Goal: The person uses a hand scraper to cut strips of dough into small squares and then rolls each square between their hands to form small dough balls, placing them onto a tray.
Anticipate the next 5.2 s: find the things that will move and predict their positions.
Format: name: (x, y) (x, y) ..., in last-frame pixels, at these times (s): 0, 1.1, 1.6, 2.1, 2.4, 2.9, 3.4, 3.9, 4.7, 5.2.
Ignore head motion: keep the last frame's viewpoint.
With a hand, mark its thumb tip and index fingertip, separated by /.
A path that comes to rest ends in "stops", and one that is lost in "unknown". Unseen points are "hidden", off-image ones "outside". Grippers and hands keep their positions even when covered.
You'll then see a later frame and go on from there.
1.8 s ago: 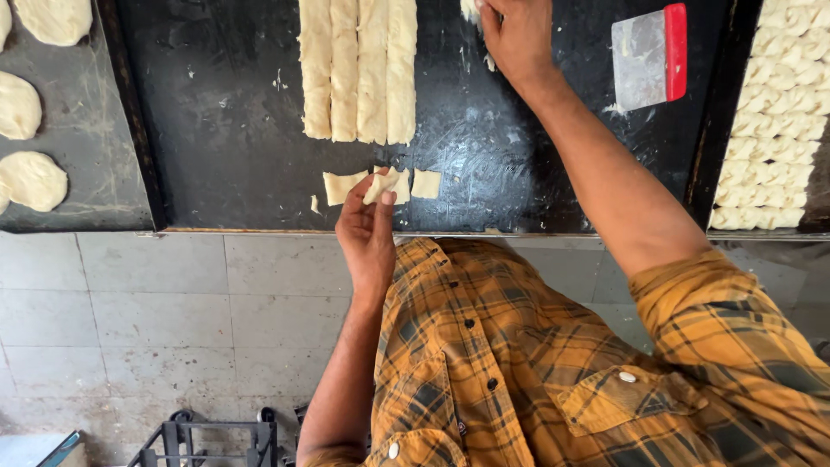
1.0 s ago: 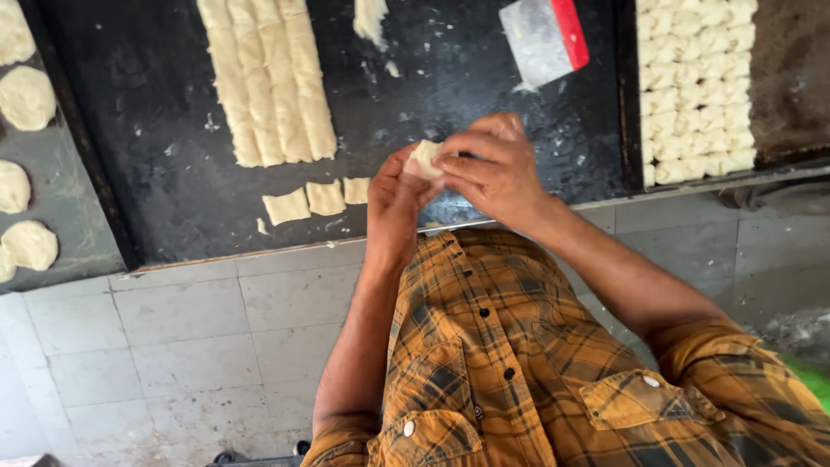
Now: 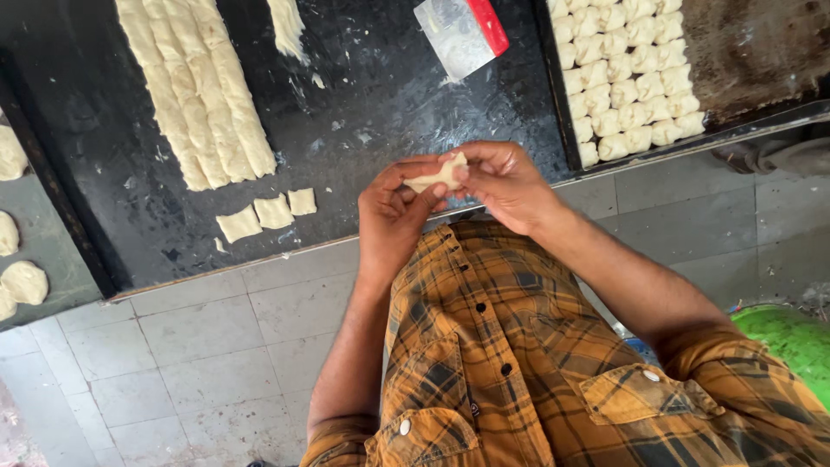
small dough square: (437, 175) (528, 121) hidden hidden hidden hidden hidden hidden hidden hidden
small dough square: (302, 201) (302, 201) (302, 201) (302, 201) (271, 196) (228, 220) (215, 215) (265, 173) (439, 143) (456, 155)
left hand: (443, 188)/(439, 169) (512, 113)/(515, 91) (469, 139)/(466, 125) (366, 167)/(360, 151) (241, 240)/(233, 227) (341, 211)/(352, 196) (310, 221)/(300, 203) (356, 174)/(350, 157) (426, 173)/(436, 143) (448, 183)/(446, 156)
right hand: (457, 170)/(439, 155) (537, 138)/(528, 107) unknown

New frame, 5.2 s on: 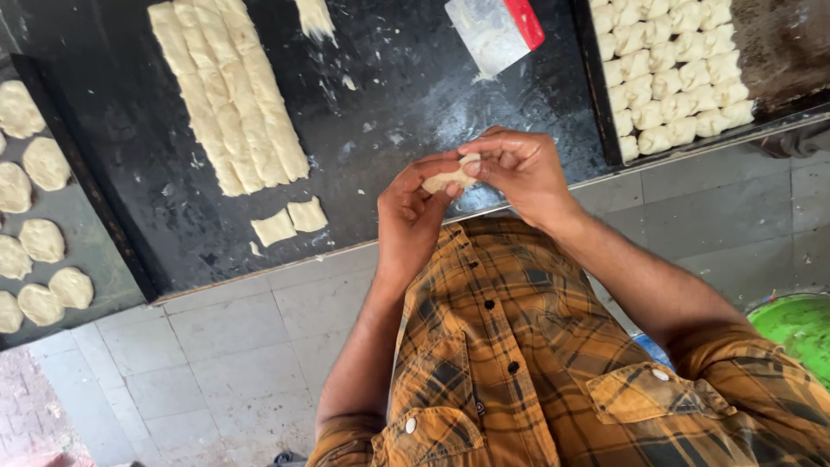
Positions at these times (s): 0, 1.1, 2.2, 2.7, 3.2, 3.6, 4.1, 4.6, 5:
small dough square: (450, 176) (601, 140) hidden hidden hidden hidden hidden hidden hidden
small dough square: (306, 215) (306, 215) (306, 215) (320, 213) (284, 211) (314, 177) (403, 173) (447, 172) (450, 173)
left hand: (458, 187)/(456, 159) (570, 145)/(569, 120) (245, 228)/(243, 211) (322, 216)/(327, 200) (287, 212)/(283, 194) (321, 182)/(318, 162) (405, 174)/(409, 160) (431, 184)/(446, 161) (452, 186)/(445, 155)
right hand: (466, 169)/(458, 155) (590, 165)/(585, 131) (377, 183)/(369, 162) (342, 217)/(334, 201) (382, 18)/(393, 21) (380, 101)/(364, 93) (409, 161)/(394, 149) (453, 172)/(443, 138) (464, 164)/(456, 154)

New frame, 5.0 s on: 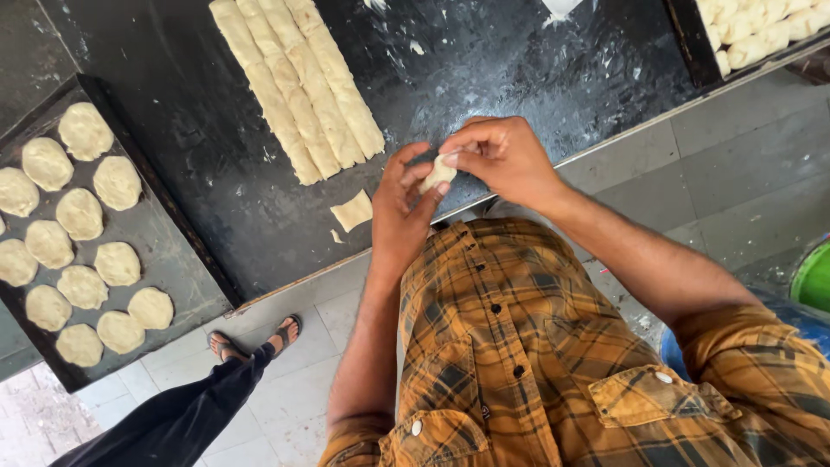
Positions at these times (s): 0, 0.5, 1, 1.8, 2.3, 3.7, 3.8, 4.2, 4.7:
small dough square: (438, 174) (457, 160) (521, 144) hidden hidden hidden hidden hidden hidden
small dough square: (353, 210) (353, 210) (353, 210) (353, 210) (325, 209) (377, 201) (376, 201) (388, 178) (441, 194)
left hand: (444, 186)/(433, 155) (448, 163)/(463, 143) (482, 142)/(492, 110) (377, 181)/(387, 164) (272, 255)/(272, 244) (357, 197)/(357, 182) (359, 199)/(361, 187) (377, 181)/(375, 164) (431, 198)/(418, 163)
right hand: (453, 162)/(444, 153) (460, 182)/(460, 153) (532, 147)/(519, 118) outside (326, 217)/(321, 205) unknown

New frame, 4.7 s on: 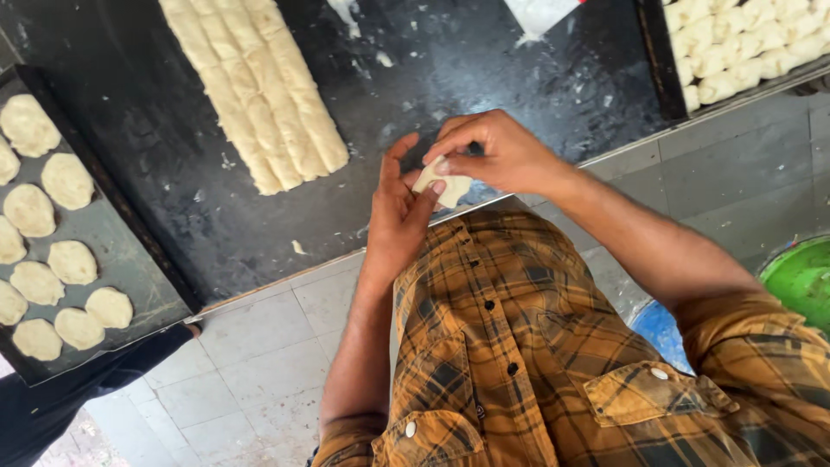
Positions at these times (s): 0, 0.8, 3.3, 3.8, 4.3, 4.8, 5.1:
long dough strip: (302, 83) (302, 83) (376, 80) (274, 202) (296, 246) (309, 255) (369, 216)
left hand: (436, 184)/(424, 146) (456, 187)/(449, 156) (301, 237)/(320, 221) (284, 196)/(323, 154) (285, 239)/(338, 196) (275, 270)/(353, 244) (293, 239)/(379, 225)
right hand: (442, 172)/(427, 159) (473, 164)/(462, 150) (353, 24)/(366, 9) (334, 281)/(312, 251) (332, 233)/(307, 221) (382, 184)/(387, 164) (455, 164)/(456, 142)

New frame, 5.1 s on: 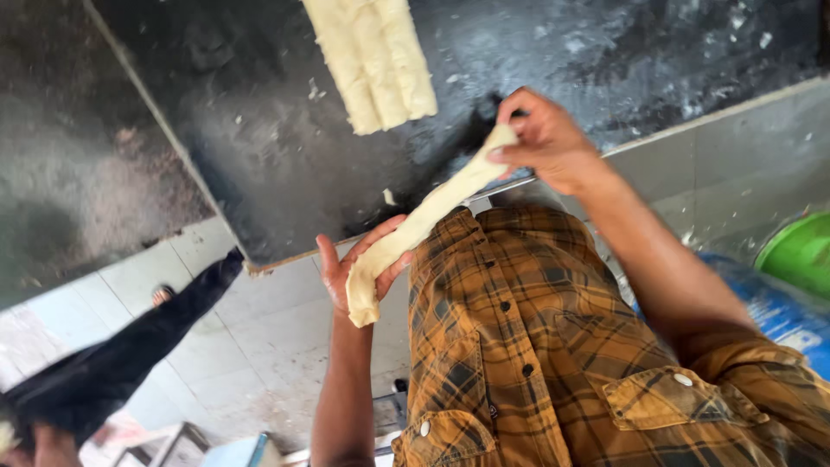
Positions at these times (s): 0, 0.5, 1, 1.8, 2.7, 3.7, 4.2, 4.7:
long dough strip: (421, 221) (557, 143) (586, 148) (607, 127) (546, 82) stops
left hand: (312, 235)/(404, 217) (428, 139)/(495, 156) (433, 143)/(502, 165) (474, 161)/(487, 172) (457, 164)/(447, 142) (378, 122)/(380, 117) (340, 183)/(314, 164) (310, 183)/(280, 178)
right hand: (493, 150)/(496, 125) (644, 89)/(639, 76) (582, 197)/(601, 124) (547, 215)/(564, 139) (478, 238)/(472, 155) (530, 182)/(467, 175) unknown

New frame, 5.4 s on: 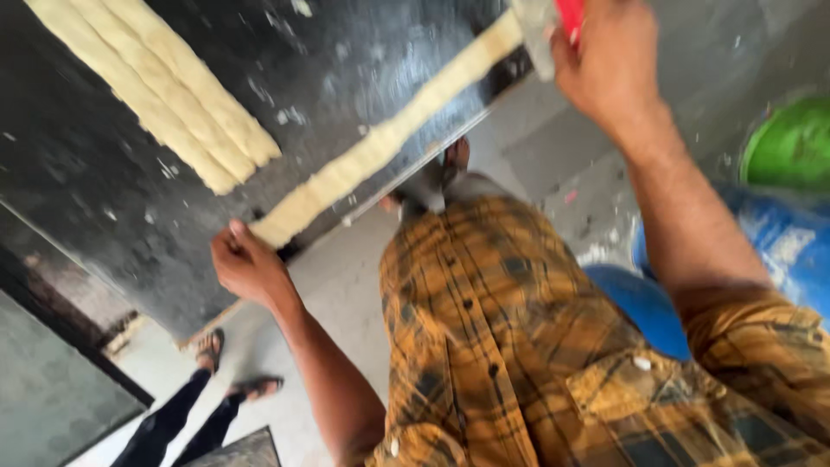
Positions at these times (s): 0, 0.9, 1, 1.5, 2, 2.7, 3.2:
dough scraper with red handle: (547, 29) (492, 74) (487, 52) (448, 51) (409, 84) (344, 147) (287, 160)
left hand: (240, 226)/(242, 238) (247, 223)/(254, 240) (249, 223)/(254, 237) (264, 219)/(265, 232) (268, 222)/(270, 234) (269, 229)/(271, 234) (270, 234)/(270, 238)
right hand: (545, 72)/(568, 5) (513, 90)/(522, 31) (502, 70)/(512, 12) (472, 71)/(476, 20) (436, 98)/(437, 46) (378, 149)/(370, 113) (339, 168)/(325, 127)

